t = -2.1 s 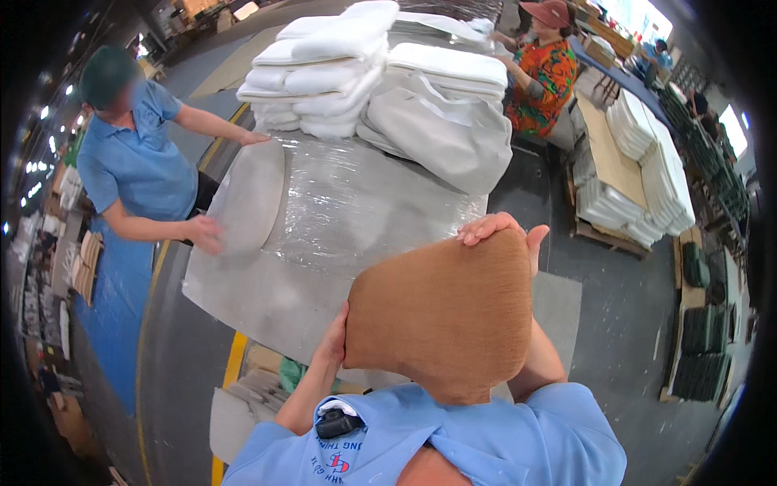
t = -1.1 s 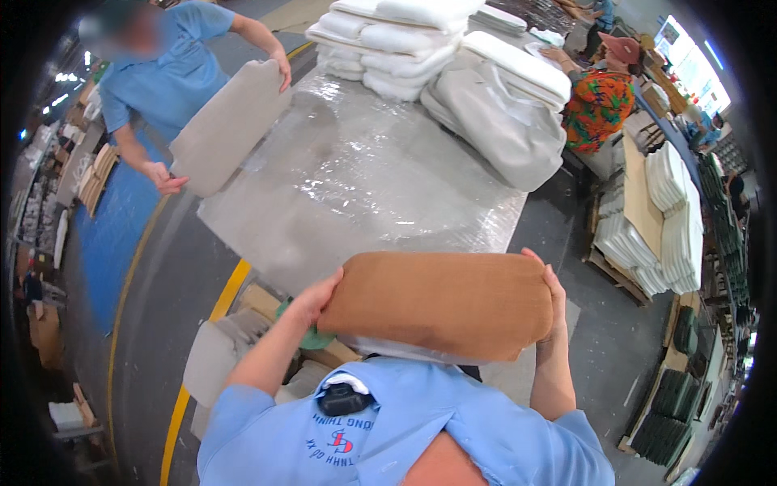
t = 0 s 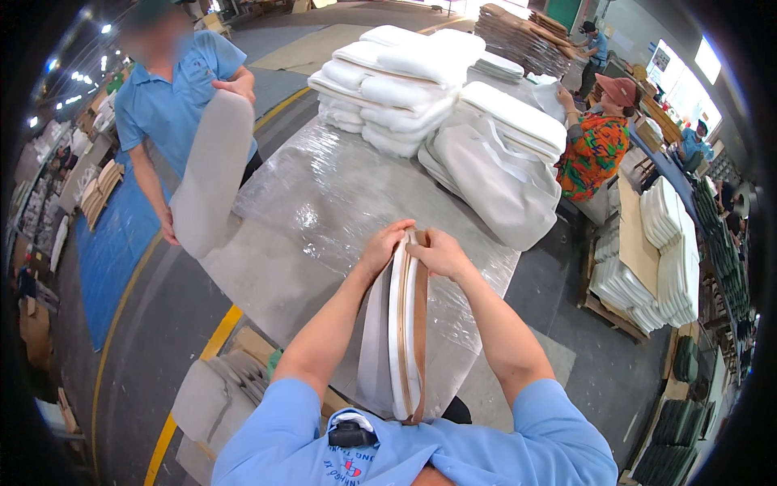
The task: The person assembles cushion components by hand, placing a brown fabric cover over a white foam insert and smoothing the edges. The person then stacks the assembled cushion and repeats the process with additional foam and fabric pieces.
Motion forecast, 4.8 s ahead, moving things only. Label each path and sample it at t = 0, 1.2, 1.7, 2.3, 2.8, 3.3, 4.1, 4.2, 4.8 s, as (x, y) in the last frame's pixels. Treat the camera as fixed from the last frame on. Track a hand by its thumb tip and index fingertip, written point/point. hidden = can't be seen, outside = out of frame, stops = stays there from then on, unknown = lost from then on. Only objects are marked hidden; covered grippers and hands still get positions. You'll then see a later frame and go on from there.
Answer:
brown fabric-covered cushion: (403, 326) (396, 325) (411, 314) (419, 317) (423, 322) (406, 320) (431, 359) (417, 350) (415, 359)
left hand: (402, 228)/(416, 223) (392, 244)/(402, 246) (406, 243)/(417, 244) (421, 242)/(429, 242) (360, 366)/(370, 365) (341, 393)/(353, 375) (348, 377)/(352, 372) (331, 361)/(329, 345) (320, 347)/(337, 355)
right hand: (409, 242)/(420, 248) (416, 299)/(398, 303) (430, 211)/(403, 232) (429, 227)/(420, 230) (465, 232)/(461, 234) (468, 221)/(465, 226) (501, 304)/(499, 303) (511, 302)/(505, 296) (511, 313)/(493, 318)

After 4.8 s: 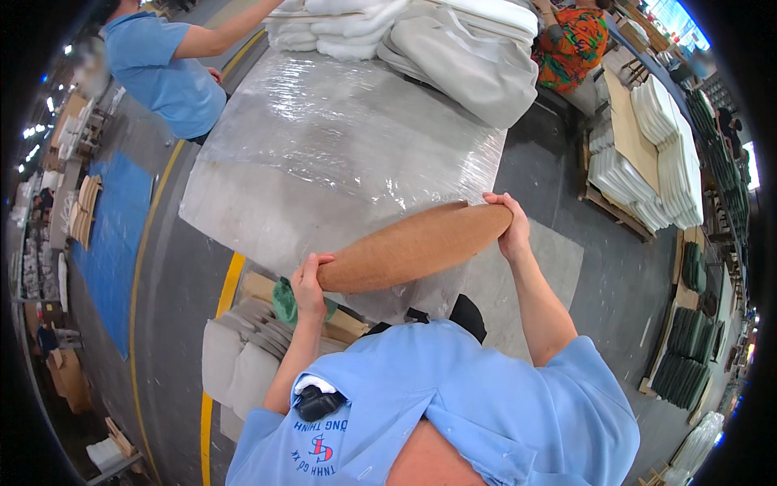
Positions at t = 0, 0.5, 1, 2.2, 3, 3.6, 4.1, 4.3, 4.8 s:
brown fabric-covered cushion: (413, 249) (435, 263) (429, 265) (450, 278) (462, 274) (452, 271) (409, 215) (378, 202) (437, 234)
left hand: (311, 254)/(331, 259) (391, 288)/(396, 272) (432, 241)/(422, 237) (452, 245)/(445, 245) (463, 246)/(457, 238) (407, 318)/(414, 275) (367, 252)/(332, 259) (346, 244)/(341, 226) (374, 282)/(342, 250)
right hand: (510, 192)/(490, 198) (512, 191)/(491, 199) (466, 244)/(466, 241) (474, 263)/(463, 257) (473, 261)/(478, 261) (483, 287)/(467, 258) (462, 226)/(461, 201) (453, 233)/(450, 203) (523, 266)/(507, 231)

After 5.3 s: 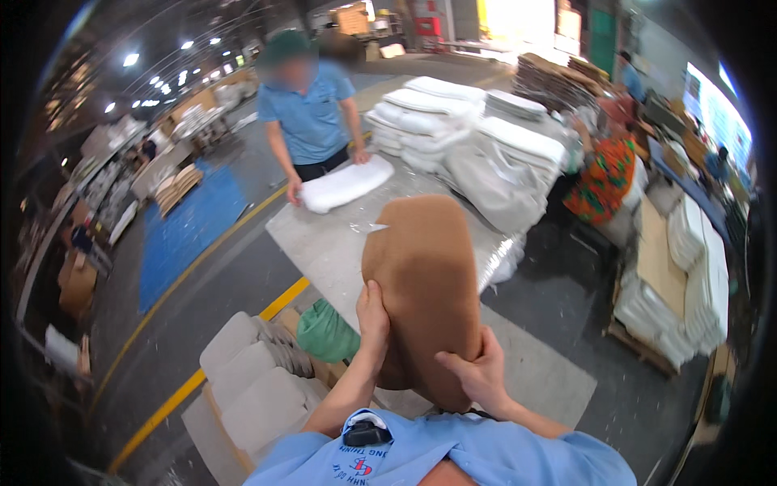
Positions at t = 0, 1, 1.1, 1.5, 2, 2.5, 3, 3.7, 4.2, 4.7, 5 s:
brown fabric-covered cushion: (425, 292) (656, 404) (669, 410) (691, 423) hidden hidden hidden hidden hidden hidden hidden
left hand: (371, 280)/(386, 274) (650, 395)/(642, 407) (658, 408)/(649, 419) (681, 423)/(673, 428) unknown
right hand: (440, 355)/(459, 330) (707, 401)/(708, 372) (711, 416)/(714, 385) unknown

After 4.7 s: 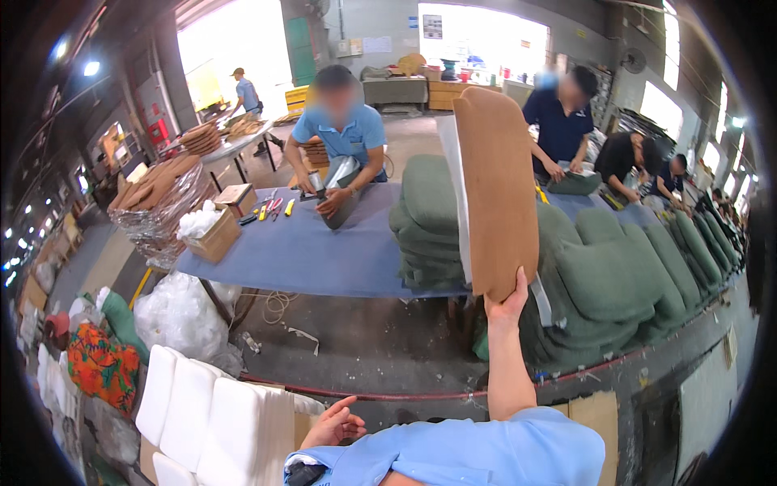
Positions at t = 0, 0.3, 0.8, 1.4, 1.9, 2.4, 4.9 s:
brown fabric-covered cushion: (495, 192) (464, 156) (446, 176) (443, 181) (443, 181) hidden hidden
left hand: (347, 409)/(355, 399) (332, 402)/(336, 397) (339, 423)/(340, 425) (338, 467)/(337, 467) outside outside unknown
right hand: (524, 267)/(513, 254) (490, 193)/(483, 189) (465, 206)/(459, 208) (346, 460)/(332, 452) (418, 467)/(418, 463) outside outside

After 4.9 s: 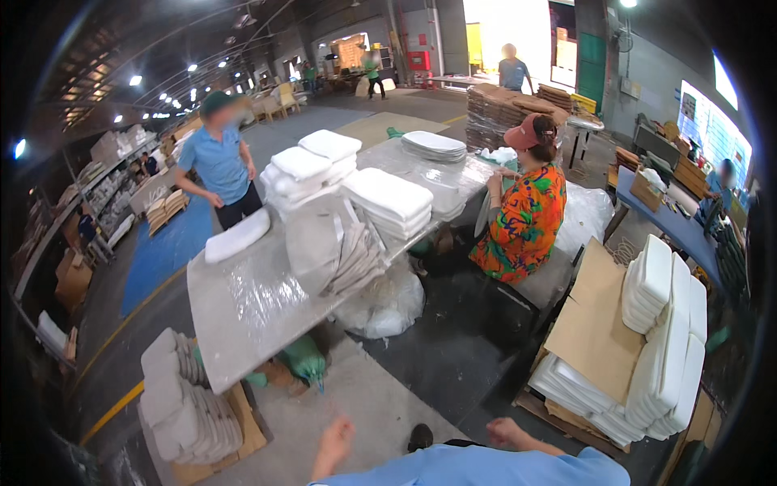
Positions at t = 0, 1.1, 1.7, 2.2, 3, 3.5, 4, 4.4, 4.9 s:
left hand: (355, 426)/(350, 415) (320, 287)/(321, 280) (327, 260)/(328, 256) (330, 264)/(333, 260) stops
right hand: (485, 430)/(485, 431) (413, 219)/(415, 225) (404, 182)/(412, 185) (423, 213)/(434, 208) (426, 202)/(438, 194) (427, 202)/(441, 194) (431, 203)/(446, 197) (429, 208)/(440, 204) (427, 205)/(431, 216)

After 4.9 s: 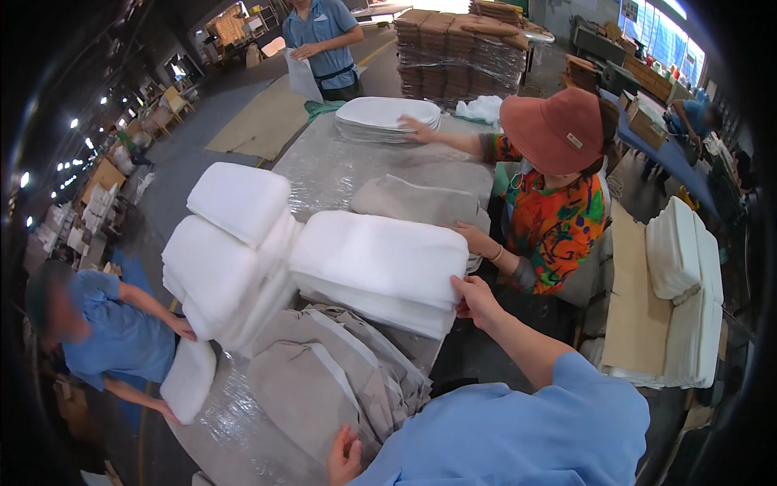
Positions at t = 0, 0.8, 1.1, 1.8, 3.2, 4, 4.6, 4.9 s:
white foam insert: (379, 255) (371, 254) (391, 257) (294, 454) outside outside outside outside
left hand: (358, 440)/(349, 427) (354, 455)/(342, 438) (352, 449)/(342, 431) outside (285, 470)/(285, 460) outside outside outside
right hand: (451, 276)/(455, 284) (414, 274)/(421, 264) (444, 281)/(448, 263) (347, 475)/(334, 450) outside/(311, 470) outside/(252, 467) outside outside

